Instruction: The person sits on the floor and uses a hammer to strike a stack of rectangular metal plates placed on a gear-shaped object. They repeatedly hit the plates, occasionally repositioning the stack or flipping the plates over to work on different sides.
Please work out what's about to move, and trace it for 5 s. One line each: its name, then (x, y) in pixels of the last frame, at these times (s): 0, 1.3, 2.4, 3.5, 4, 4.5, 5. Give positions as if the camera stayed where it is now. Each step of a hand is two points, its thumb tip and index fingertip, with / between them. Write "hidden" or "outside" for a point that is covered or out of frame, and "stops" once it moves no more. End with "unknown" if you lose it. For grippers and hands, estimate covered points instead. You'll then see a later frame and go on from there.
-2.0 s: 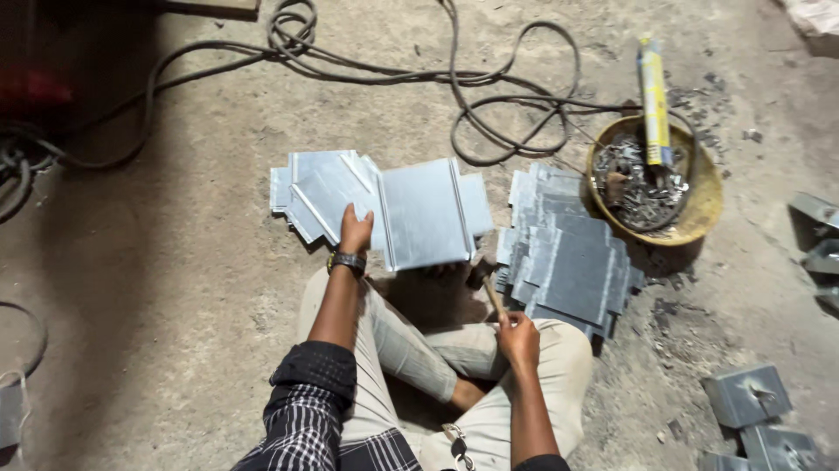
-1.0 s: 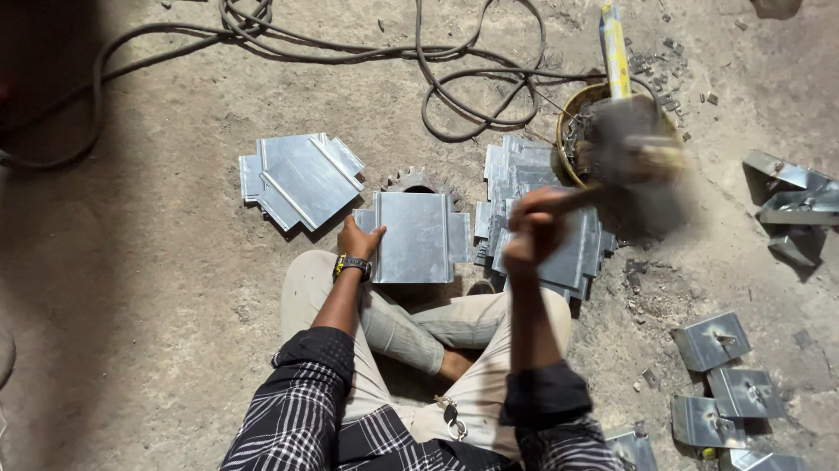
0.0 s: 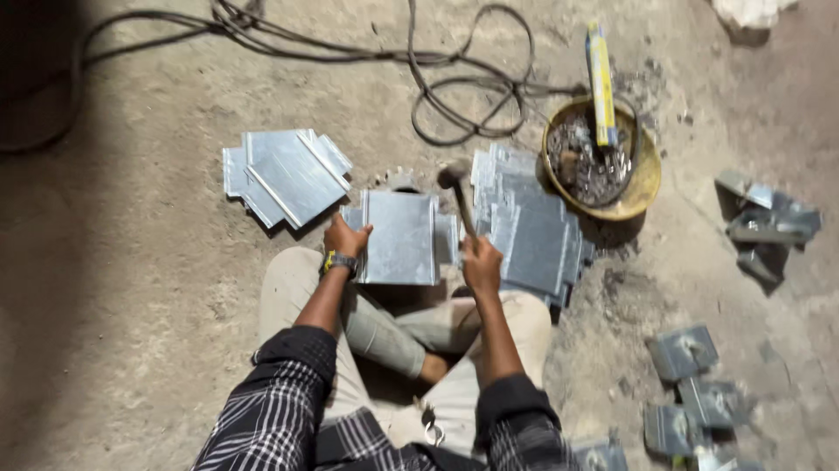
wooden-handled hammer: (460, 199) (450, 219) (656, 175) (477, 192) (473, 221) (705, 258) (547, 176)
tabbed rectangular metal plate: (399, 238) (398, 233) (397, 219) (399, 210) (402, 212) (400, 204) (399, 199)
left hand: (369, 226)/(340, 221) (369, 219)/(341, 217) (368, 205)/(340, 203) (371, 200)/(342, 198) (374, 197)/(345, 195) (372, 190)/(344, 190) (372, 187)/(344, 187)
right hand: (466, 239)/(466, 244) (448, 229)/(447, 235) (571, 203)/(552, 207) (473, 228)/(472, 243) (468, 231)/(468, 245) (594, 258)/(574, 238) (524, 224)/(513, 237)

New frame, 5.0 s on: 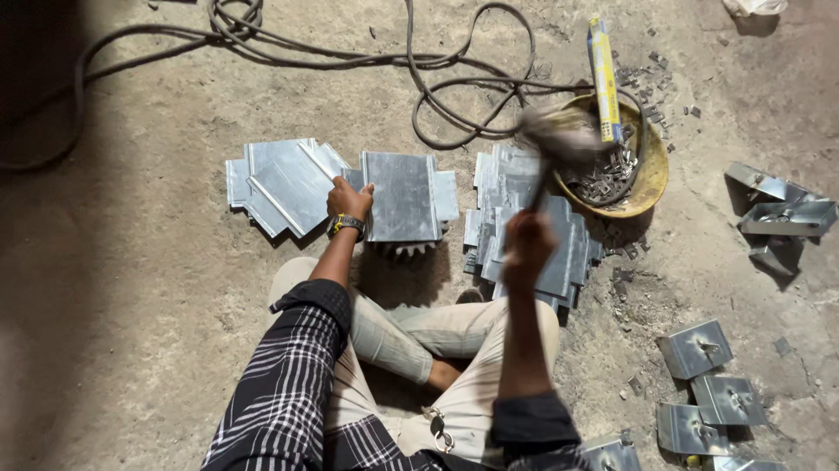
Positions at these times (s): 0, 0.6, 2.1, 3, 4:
wooden-handled hammer: (548, 170) (504, 184) (631, 215) (457, 235) (469, 240)
right hand: (527, 220)/(516, 233) (496, 236)/(488, 243) (556, 237)/(544, 247) (466, 246)/(467, 261) (469, 258)/(466, 270)

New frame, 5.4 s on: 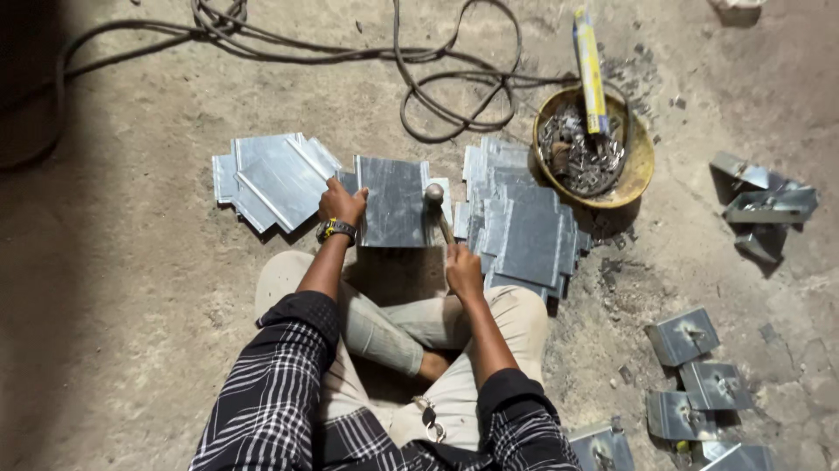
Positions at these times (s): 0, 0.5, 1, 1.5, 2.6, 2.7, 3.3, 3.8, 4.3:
wooden-handled hammer: (442, 216) (449, 205) (454, 208) (447, 204) (443, 199) (456, 191) (453, 196) (457, 209) (448, 207)
tabbed rectangular metal plate: (393, 203) (395, 203) (395, 216) (394, 212) (396, 227) (395, 230) (394, 223) (395, 220) (393, 214)
left hand: (366, 188)/(336, 185) (366, 192)/(337, 190) (366, 198)/(337, 197) (366, 201)/(336, 199) (367, 216)/(335, 214) (366, 216)/(334, 212) (365, 211)/(334, 209) (366, 208)/(335, 206) (366, 200)/(336, 198)
right hand: (456, 239)/(454, 248) (462, 236)/(458, 250) (462, 239)/(457, 247) (458, 238)/(454, 245) (454, 217)/(449, 229) (462, 219)/(453, 233) (463, 241)/(458, 247) (463, 243)/(458, 245) (455, 234)/(455, 243)

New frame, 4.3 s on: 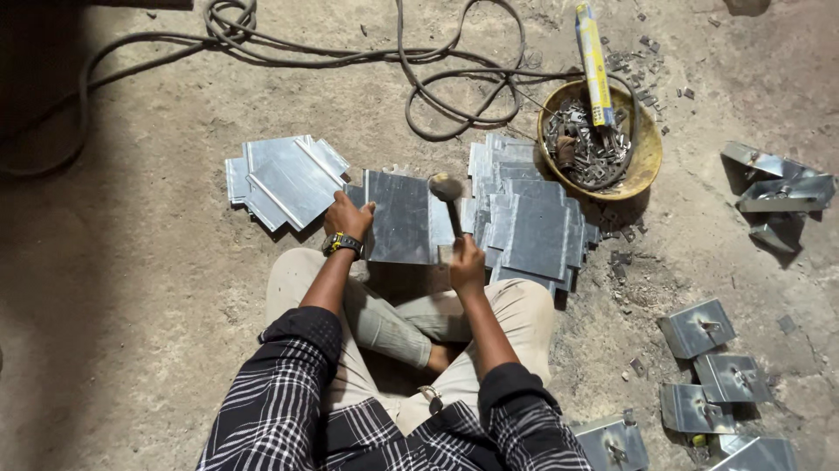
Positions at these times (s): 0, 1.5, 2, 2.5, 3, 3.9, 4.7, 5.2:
wooden-handled hammer: (452, 209) (488, 201) (459, 204) (491, 207) (491, 218) (499, 177) (522, 140) (444, 204)
tabbed rectangular metal plate: (399, 217) (386, 207) (383, 201) (384, 185) (380, 179) (396, 227) stops
left hand: (372, 203)/(343, 202) (361, 192)/(332, 187) (359, 187)/(327, 183) (399, 246)/(387, 244) (346, 179)/(318, 170) (363, 209)/(342, 199) (365, 212)/(345, 204) (366, 213)/(345, 205)
right hand: (459, 235)/(459, 245) (486, 242)/(479, 252) (466, 240)/(464, 248) (493, 237)/(488, 247) (494, 244)/(489, 257) (490, 212)/(485, 225) (519, 193)/(505, 210) (460, 209)/(454, 222)

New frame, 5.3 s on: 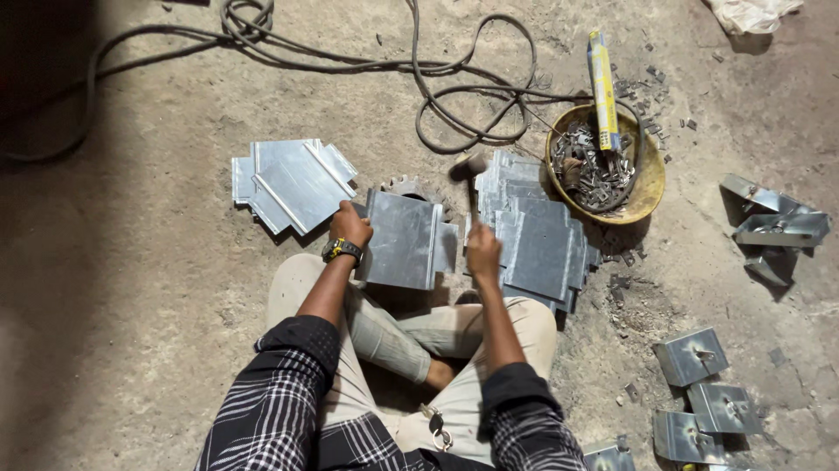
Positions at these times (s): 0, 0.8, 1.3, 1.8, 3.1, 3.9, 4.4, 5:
wooden-handled hammer: (472, 191) (492, 183) (462, 219) (745, 227) (747, 244) (636, 249) (709, 179) (617, 178)
tabbed rectangular metal plate: (399, 239) (401, 234) (404, 229) (405, 224) (405, 214) (401, 202) (400, 191) (403, 200)
left hand: (367, 223)/(347, 212) (367, 217)/(348, 208) (369, 212)/(352, 204) (370, 208)/(352, 200) (372, 197)/(353, 190) (370, 190)/(350, 181) (369, 181)/(347, 171) (372, 190)/(352, 176)
right hand: (474, 225)/(466, 243) (498, 221)/(486, 244) (463, 239)/(459, 239) (611, 217)/(585, 212) (592, 227)/(572, 220) (537, 236)/(527, 233) (590, 220)/(575, 218) (559, 228)/(542, 228)

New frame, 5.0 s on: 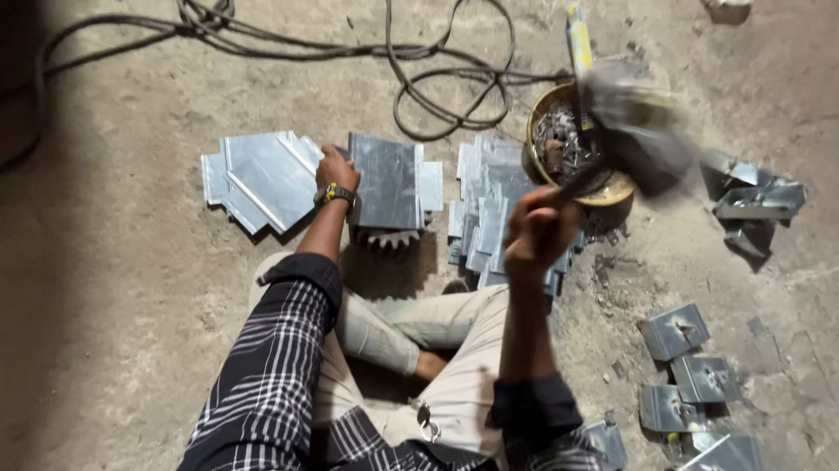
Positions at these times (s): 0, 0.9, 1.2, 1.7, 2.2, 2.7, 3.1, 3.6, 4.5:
wooden-handled hammer: (606, 164) (629, 284) (468, 207) (467, 223) (617, 253) (519, 202) (443, 212) (434, 228) (440, 226)
left hand: (354, 171)/(332, 158) (351, 160)/(332, 151) (351, 157)/(331, 148) (351, 159)/(331, 149) (350, 158)/(330, 150) (349, 156)/(329, 145) (349, 154)/(328, 145) (347, 157)/(328, 146) (352, 166)/(332, 156)
right hand: (545, 215)/(528, 215) (515, 261)/(508, 238) (466, 248)/(458, 260) (455, 236)/(453, 238) (527, 242)/(518, 233) (488, 242)/(480, 246) (448, 244)/(445, 250) stops

